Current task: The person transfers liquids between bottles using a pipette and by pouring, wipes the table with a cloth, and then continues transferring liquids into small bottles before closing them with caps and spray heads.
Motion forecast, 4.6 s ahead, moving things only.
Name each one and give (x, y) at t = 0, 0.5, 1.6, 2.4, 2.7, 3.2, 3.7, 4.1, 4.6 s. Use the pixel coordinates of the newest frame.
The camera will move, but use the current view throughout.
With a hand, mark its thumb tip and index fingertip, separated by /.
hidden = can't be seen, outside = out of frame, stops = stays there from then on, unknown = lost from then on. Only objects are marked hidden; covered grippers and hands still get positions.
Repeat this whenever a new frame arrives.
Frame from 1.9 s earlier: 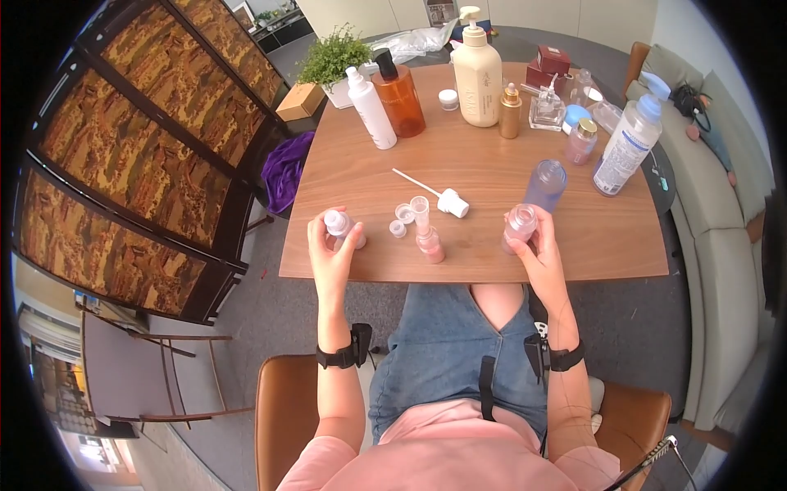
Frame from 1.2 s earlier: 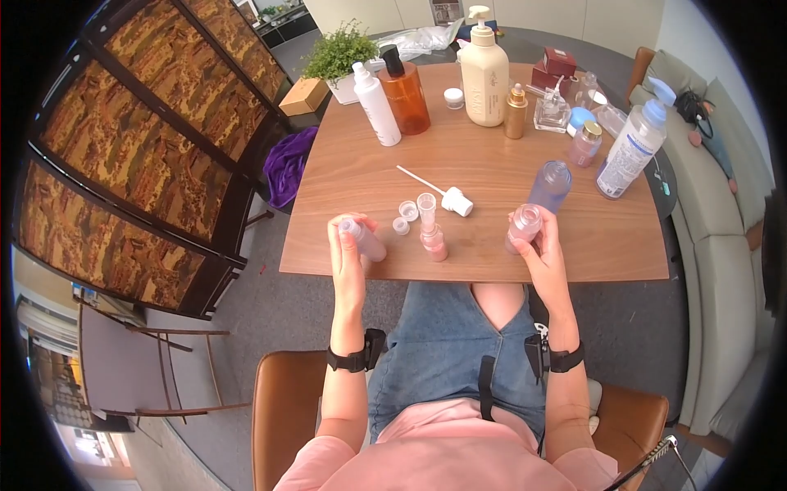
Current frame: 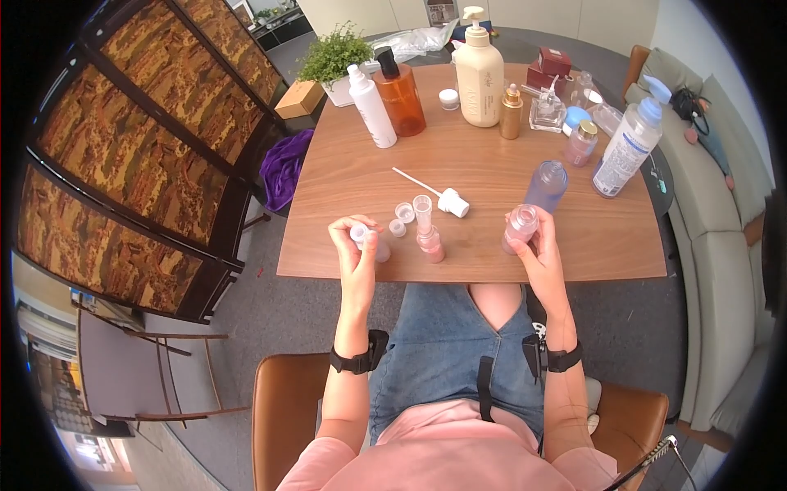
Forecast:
left hand: (363, 229)/(364, 221) (356, 229)/(368, 218) (347, 229)/(367, 220) (350, 227)/(369, 218) (352, 229)/(373, 223) (359, 228)/(366, 217) (357, 230)/(380, 229) (371, 229)/(373, 225) (364, 231)/(372, 221)

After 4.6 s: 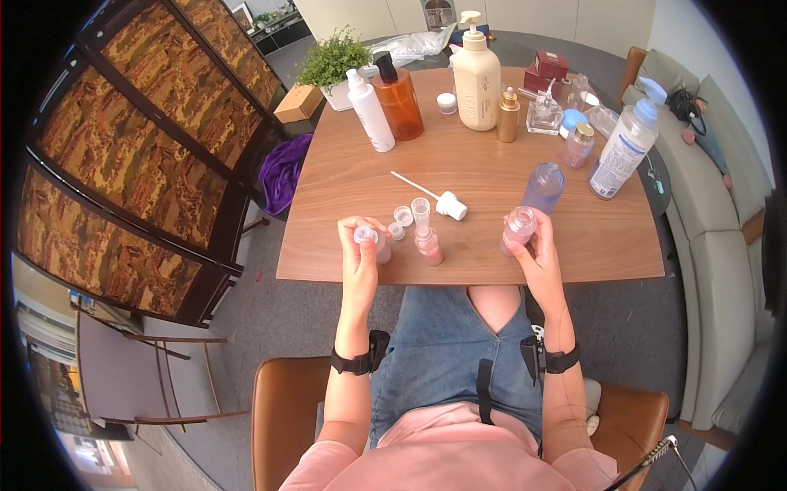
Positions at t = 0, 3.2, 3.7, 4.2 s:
small translucent bottle cap: (364, 234) (457, 320) stops
left hand: (362, 233)/(370, 224) (401, 244)/(342, 200) (412, 249)/(392, 216) (428, 305)/(419, 284)

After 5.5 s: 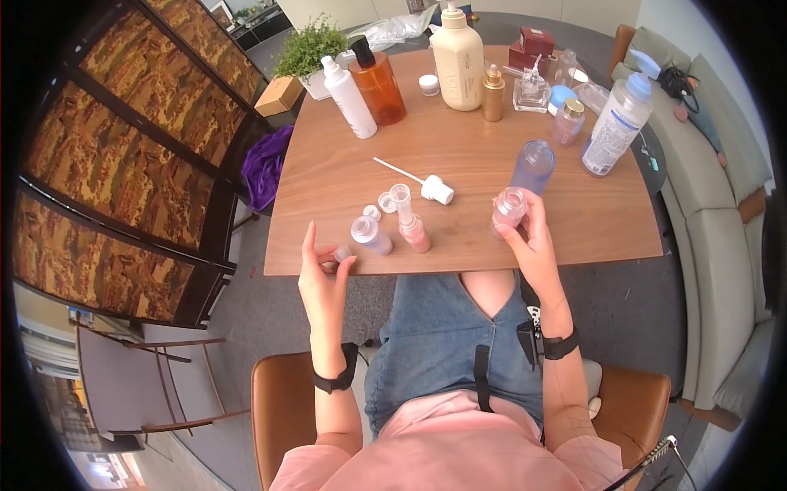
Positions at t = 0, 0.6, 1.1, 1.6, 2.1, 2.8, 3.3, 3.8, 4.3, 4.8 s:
frosted lilac bottle: (371, 236) (371, 236) (371, 236) (372, 224) (371, 213) (376, 213) (380, 212) stops
open translucent pink bottle: (509, 211) (508, 211) (508, 211) (508, 211) (508, 212) (505, 206) (459, 186) (452, 183) stops
small translucent bottle cap: (341, 254) (336, 245) (343, 236) stops
left hand: (353, 260)/(311, 225) (344, 247)/(330, 235) (344, 239)/(334, 214) (393, 229)/(361, 203) (393, 216)/(379, 200) (394, 212)/(382, 202) (397, 216)/(386, 201) (394, 216)/(382, 203) stops

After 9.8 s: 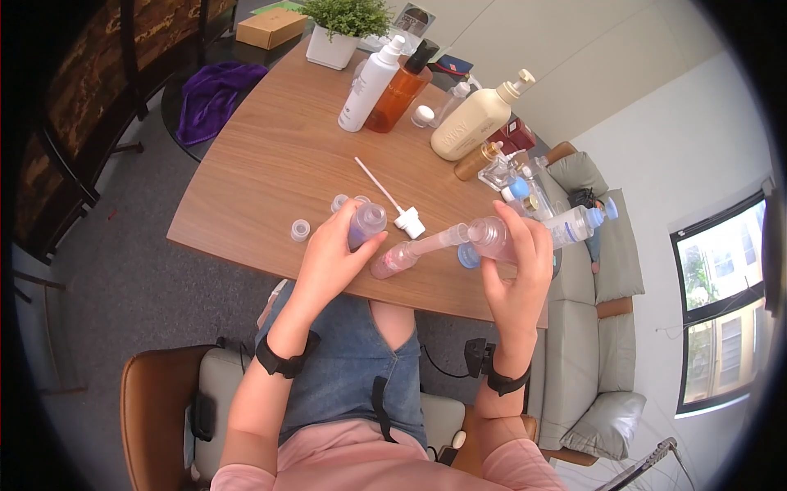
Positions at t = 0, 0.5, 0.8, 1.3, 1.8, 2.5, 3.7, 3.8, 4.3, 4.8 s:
frosted lilac bottle: (366, 225) (366, 224) (366, 224) (365, 225) (363, 224) (359, 224) (419, 269) (412, 269) (414, 259) (365, 254)
open translucent pink bottle: (493, 238) (493, 237) (493, 237) (501, 242) (492, 262) (485, 274) stops

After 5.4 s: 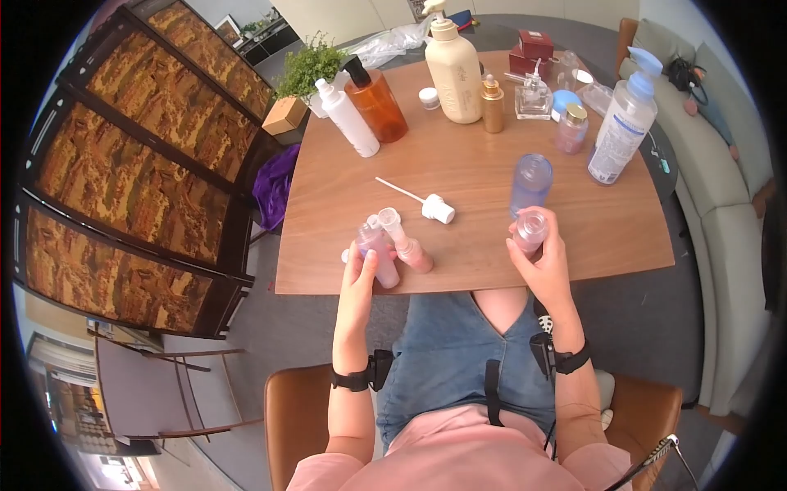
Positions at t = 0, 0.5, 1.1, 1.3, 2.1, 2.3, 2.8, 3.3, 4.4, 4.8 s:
frosted lilac bottle: (380, 255) (378, 258) (377, 258) (377, 258) (380, 259) (380, 260) (381, 260) (382, 261) (375, 299) (367, 278)
open translucent pink bottle: (529, 234) (522, 239) (492, 238) stops
left hand: (371, 248)/(377, 236) (374, 253)/(379, 236) (376, 254)/(380, 239) (376, 254)/(381, 239) (378, 254)/(384, 240) (379, 254)/(385, 240) (381, 255)/(386, 241) (382, 255)/(388, 242) (403, 307)/(364, 278) (392, 284)/(360, 263)
right hand: (508, 242)/(522, 215) (503, 248)/(513, 223) (474, 253)/(480, 230) stops

